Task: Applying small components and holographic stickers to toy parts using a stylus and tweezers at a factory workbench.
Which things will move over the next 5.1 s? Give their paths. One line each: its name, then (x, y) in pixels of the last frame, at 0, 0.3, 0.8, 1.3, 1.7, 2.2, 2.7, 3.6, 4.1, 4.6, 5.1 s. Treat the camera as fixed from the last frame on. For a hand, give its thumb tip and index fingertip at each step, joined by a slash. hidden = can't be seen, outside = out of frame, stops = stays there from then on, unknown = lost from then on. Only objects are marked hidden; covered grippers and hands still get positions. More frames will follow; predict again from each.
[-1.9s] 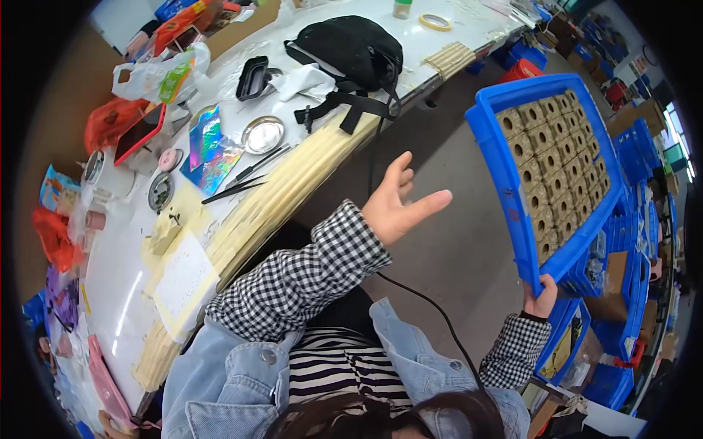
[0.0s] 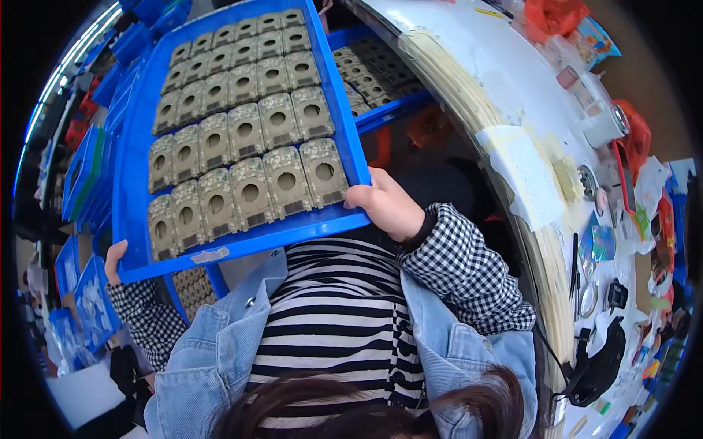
blue plastic tray of tank parts: (236, 126) (260, 146) (280, 117) (288, 108) (301, 137) (301, 133) (304, 132) (303, 142) stops
bunch of three camouflage toy tank hulls: (287, 183) (305, 193) (307, 163) (303, 148) (310, 177) (300, 167) (275, 155) (268, 147) stops
left hand: (116, 247)/(122, 234) (154, 234)/(164, 217) (173, 172)/(188, 159) (191, 152)/(204, 142) (206, 159)/(217, 151) (217, 137)/(210, 141) (234, 103)/(227, 104) (233, 106)/(228, 99) (230, 147)/(229, 143) (231, 142)/(229, 144) (235, 156)/(232, 156)
right hand: (349, 198)/(336, 192) (356, 206)/(350, 209) (347, 179)/(345, 186) (330, 176)/(327, 169) (370, 112)/(376, 132) (353, 112)/(354, 112) (338, 126)/(339, 131) (334, 129)/(333, 139) (339, 129)/(337, 140) (338, 130)/(336, 145) (357, 124)/(347, 143)

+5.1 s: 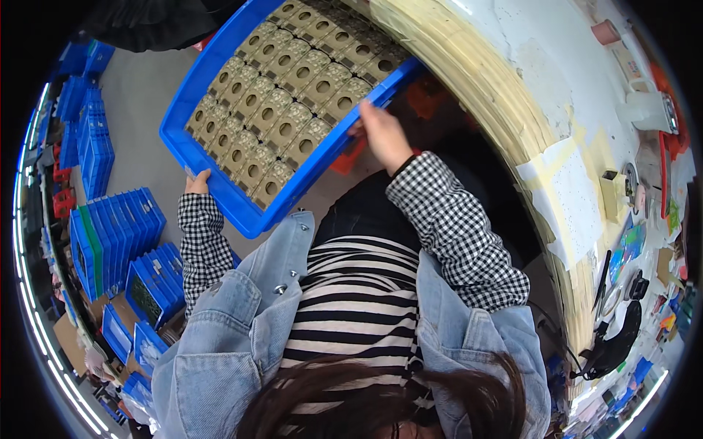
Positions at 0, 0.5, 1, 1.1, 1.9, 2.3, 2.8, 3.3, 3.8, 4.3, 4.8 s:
blue plastic tray of tank parts: (286, 103) (292, 100) (286, 100) (285, 100) (625, 116) stops
bunch of three camouflage toy tank hulls: (253, 172) (244, 161) (249, 168) (248, 170) (250, 164) (230, 151) (543, 33) (591, 74) stops
left hand: (206, 168)/(201, 163) (198, 152)/(192, 149) (206, 158)/(199, 158) (205, 158)/(195, 158) (259, 184)/(244, 170) (229, 165)/(211, 156) (532, 36)/(535, 11) (593, 83)/(599, 72) unknown
right hand: (366, 100)/(356, 126) (391, 74)/(384, 89) (393, 74)/(387, 94) (393, 75)/(390, 94) (497, 257)/(489, 249) (543, 308)/(541, 292) (595, 324)/(595, 318) (597, 309)/(600, 306) (602, 303)/(604, 299) (601, 298)/(606, 295) (597, 290)/(605, 286)

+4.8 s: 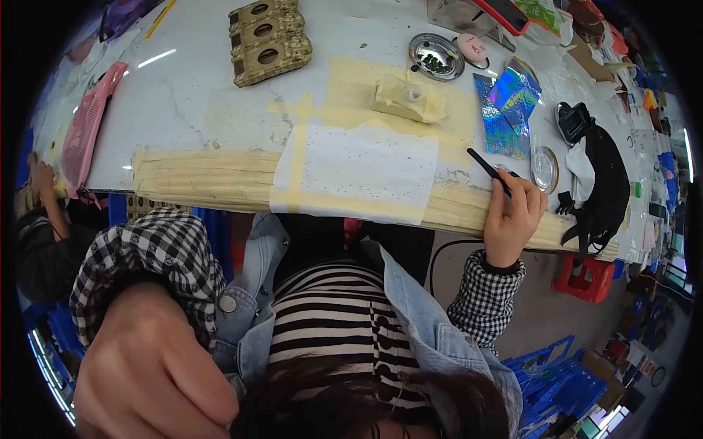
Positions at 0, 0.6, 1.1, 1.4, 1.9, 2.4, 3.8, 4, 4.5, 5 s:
black tweezers: (491, 172) (528, 190) (598, 158) (558, 92) (621, 145) (512, 199) (433, 265) (431, 265) stops
holographic sticker sheet: (514, 95) (514, 95) (514, 95) (518, 97) (579, 109) (405, 208) (361, 189) (355, 190) (350, 190) (345, 190)
left hand: outside/(162, 438) (151, 213)/(164, 190) (197, 128)/(202, 129) (206, 128)/(209, 130) (206, 130)/(211, 128) (394, 221)/(413, 190) (370, 206)/(363, 153) (367, 206)/(360, 152) (363, 206)/(353, 151) (360, 206)/(350, 151)
right hand: (502, 185)/(507, 174) (525, 196)/(529, 191) (592, 129)/(570, 129) (541, 93)/(547, 100) (587, 123)/(597, 124) (456, 204)/(474, 185) (396, 238)/(406, 216) (396, 236)/(403, 213) unknown

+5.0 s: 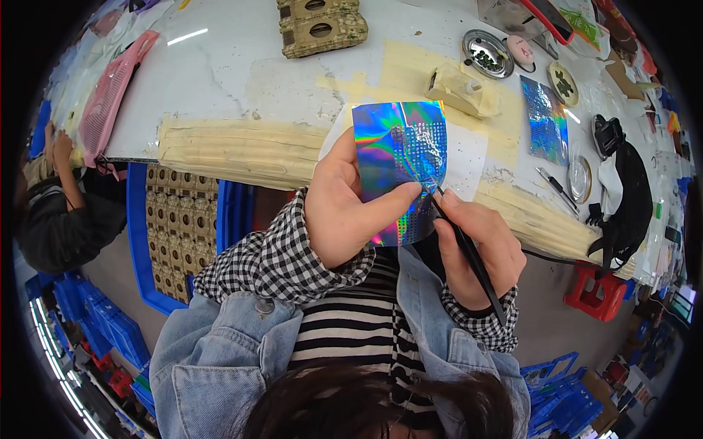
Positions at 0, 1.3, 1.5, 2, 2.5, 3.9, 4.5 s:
black tweezers: (473, 257) (459, 263) (448, 265) (486, 230) (482, 210) (454, 253) (436, 269)
holographic sticker sheet: (400, 172) (387, 146) (394, 146) (395, 148) (406, 146) (395, 137) (394, 137)
left hand: (414, 191)/(406, 133) (396, 159)/(376, 111) (401, 162)/(378, 110) (404, 169)/(390, 121) (399, 185)/(390, 133) (396, 181)/(378, 132) unknown
right hand: (437, 223)/(450, 202) (424, 230)/(426, 205) (425, 223)/(418, 200) (454, 205)/(463, 195) (435, 181)/(464, 180) (413, 213)/(426, 187) (400, 222)/(406, 196)

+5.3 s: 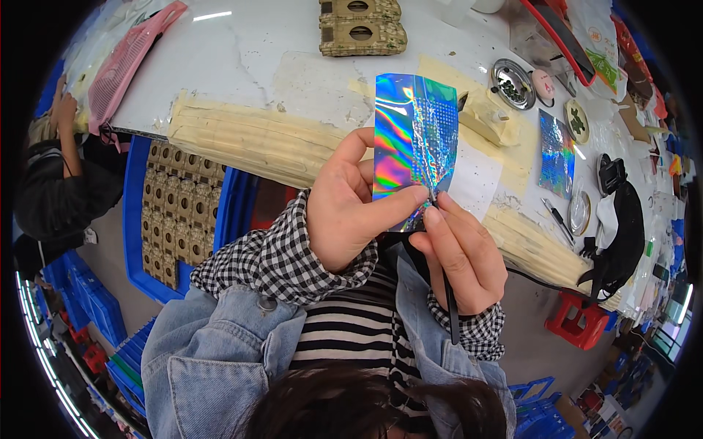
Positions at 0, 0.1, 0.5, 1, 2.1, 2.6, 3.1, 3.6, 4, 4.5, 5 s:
black tweezers: (448, 283) (448, 283) (450, 283) (448, 281) (444, 281) (446, 281) (451, 283) (447, 284) (449, 283) (456, 285) (502, 265)
right hand: (415, 236)/(431, 211) (415, 235)/(431, 210) (415, 237)/(430, 211) (412, 238)/(427, 211) (411, 238)/(423, 211) (412, 238)/(424, 212) (417, 239)/(429, 216) (413, 240)/(424, 214) (413, 242)/(424, 216) (419, 242)/(432, 220) (472, 245)/(487, 212)

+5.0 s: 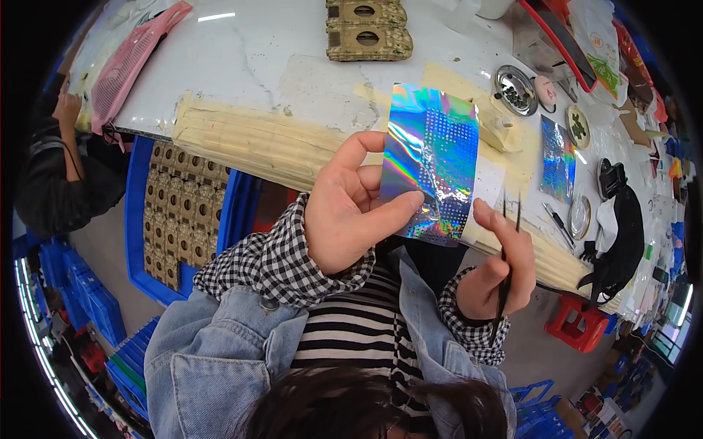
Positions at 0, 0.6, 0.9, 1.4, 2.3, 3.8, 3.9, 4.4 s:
black tweezers: (505, 269) (501, 247) (498, 246) (496, 249) (492, 261) (577, 250) (571, 245) (569, 234)
holographic sticker sheet: (431, 165) (442, 179) (427, 187) (426, 187) (416, 188) (533, 198) (537, 201) (518, 198)
left hand: (415, 200)/(405, 149) (423, 213)/(420, 159) (424, 209)/(420, 150) (426, 206)/(419, 144) (425, 205)/(417, 148) (522, 211)/(534, 158) (521, 212)/(545, 168) (495, 265)/(509, 235)
right hand: (476, 249)/(491, 218) (461, 216)/(486, 219) (458, 223)/(481, 226) (456, 228)/(479, 230) (456, 276)/(502, 209) (566, 239)/(573, 242) (566, 239)/(574, 239) (558, 224)/(564, 217)

